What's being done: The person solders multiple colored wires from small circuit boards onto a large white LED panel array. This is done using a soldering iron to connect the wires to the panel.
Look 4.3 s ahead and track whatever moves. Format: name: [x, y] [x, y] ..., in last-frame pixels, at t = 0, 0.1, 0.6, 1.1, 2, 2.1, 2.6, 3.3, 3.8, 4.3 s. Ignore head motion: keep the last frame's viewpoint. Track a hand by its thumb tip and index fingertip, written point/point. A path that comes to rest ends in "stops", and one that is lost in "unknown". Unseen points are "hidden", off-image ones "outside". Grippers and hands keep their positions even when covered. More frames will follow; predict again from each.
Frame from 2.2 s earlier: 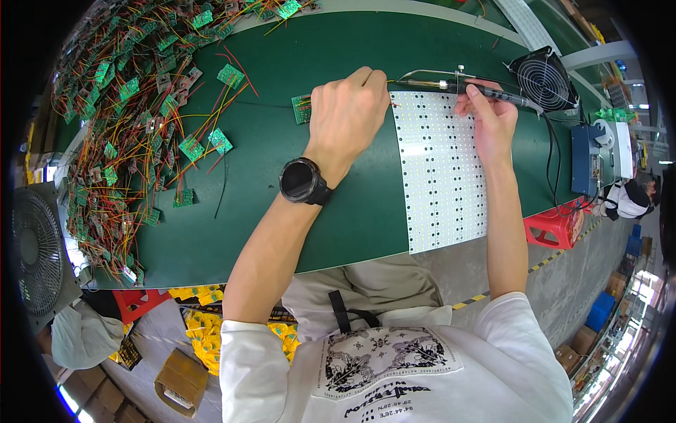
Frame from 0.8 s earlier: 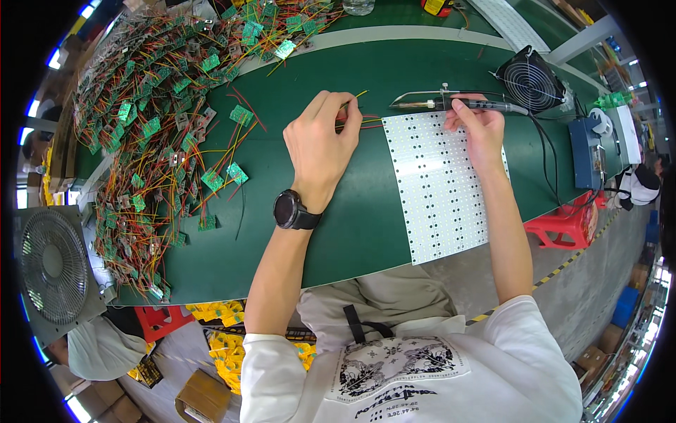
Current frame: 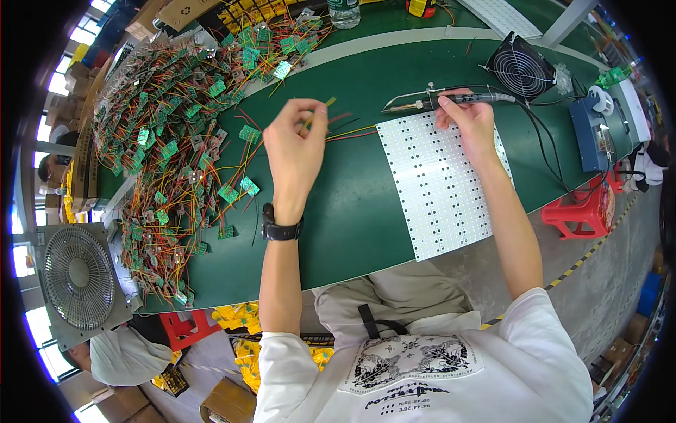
soldering iron with solder feed tube: [454, 99] [456, 99] [458, 104] [453, 110] [450, 113] [449, 113] [449, 112] [455, 109] [457, 104] [456, 102]
small green circuit board with wires: [307, 124] hidden hidden hidden hidden hidden hidden hidden hidden [317, 166]
left hand: [319, 109]/[315, 110] [354, 134]/[350, 132] [367, 140]/[362, 140] stops
right hand: [443, 101]/[440, 96] [442, 101]/[439, 95] [445, 106]/[443, 98] [447, 112]/[444, 103] [445, 114]/[441, 105] [445, 115]/[440, 106] [444, 114]/[440, 106] [451, 109]/[446, 101] [453, 104]/[448, 97] [449, 103]/[445, 96]

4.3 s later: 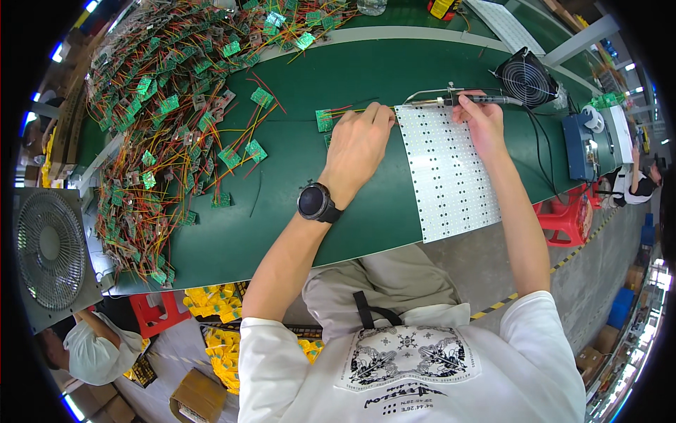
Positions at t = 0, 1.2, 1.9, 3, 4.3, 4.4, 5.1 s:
small green circuit board with wires: [262, 97] [262, 97] [262, 97] [262, 97] [256, 94] [253, 84] [264, 214]
left hand: [388, 124]/[385, 120] [385, 122]/[381, 119] [386, 123]/[382, 120] [369, 107]/[368, 100] [257, 90]/[251, 76] [257, 87]/[250, 73] [271, 209]/[262, 206]
right hand: [462, 99]/[457, 92] [458, 113]/[454, 105] unknown

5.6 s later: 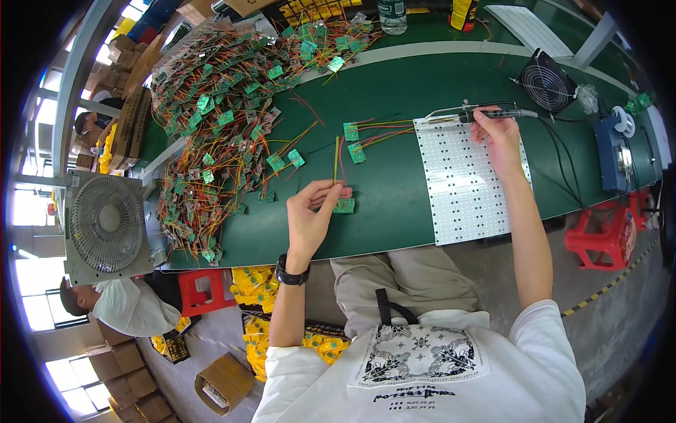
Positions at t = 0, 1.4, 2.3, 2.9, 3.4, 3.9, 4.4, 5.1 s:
small green circuit board with wires: [344, 205] [320, 67] stops
small green circuit board with wires: [296, 159] [294, 158] [311, 221] [319, 219] [323, 220] [338, 167] hidden hidden
left hand: [337, 189]/[338, 184] [301, 162]/[287, 166] [319, 207]/[305, 189] [313, 210]/[312, 207] [318, 215]/[315, 215] [330, 159]/[328, 151] [405, 159]/[410, 153] [416, 156]/[415, 157]

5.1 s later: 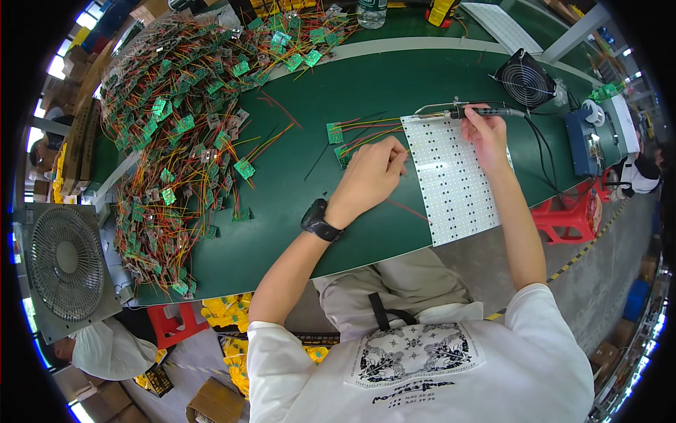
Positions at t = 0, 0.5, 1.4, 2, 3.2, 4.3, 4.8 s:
left hand: [407, 157]/[404, 158] [403, 144]/[405, 144] [390, 141]/[388, 138] [391, 143]/[392, 138] [390, 141]/[391, 138] [413, 173]/[393, 165] [401, 150]/[388, 150]

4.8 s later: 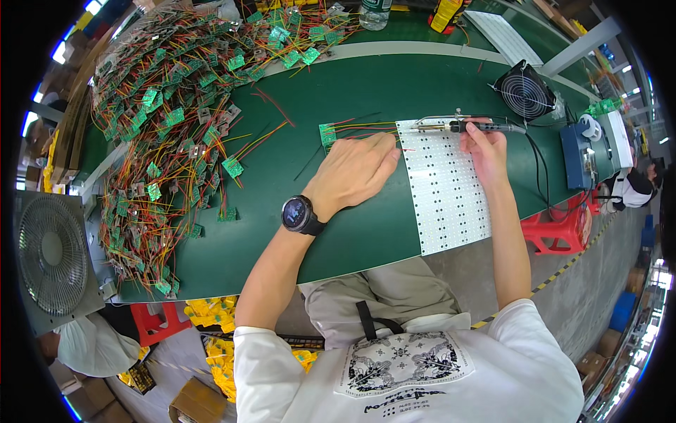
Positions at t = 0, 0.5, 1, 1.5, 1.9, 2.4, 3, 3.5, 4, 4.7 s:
small green circuit board with wires: [232, 167] [232, 167] [232, 167] [232, 167] [232, 167] [232, 167] [231, 167] [228, 195] [359, 237] hidden
left hand: [396, 155]/[382, 154] [389, 151]/[388, 147] [386, 152]/[386, 148] [387, 151]/[386, 147] [387, 153]/[385, 149] [388, 148]/[387, 140] [232, 162]/[224, 151] [237, 181]/[230, 180] [362, 204]/[362, 199] [394, 164]/[392, 159]

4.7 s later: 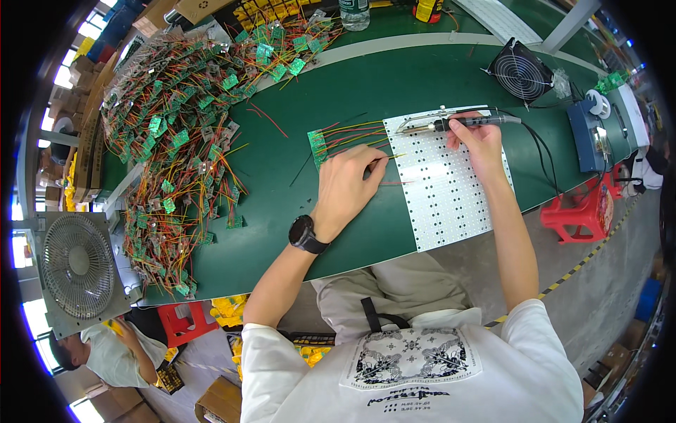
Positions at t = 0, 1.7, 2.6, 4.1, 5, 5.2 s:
left hand: [383, 163]/[381, 157] [372, 158]/[370, 154] [381, 159]/[379, 159] [377, 157]/[374, 154] [377, 155]/[374, 152] [377, 151]/[367, 133]

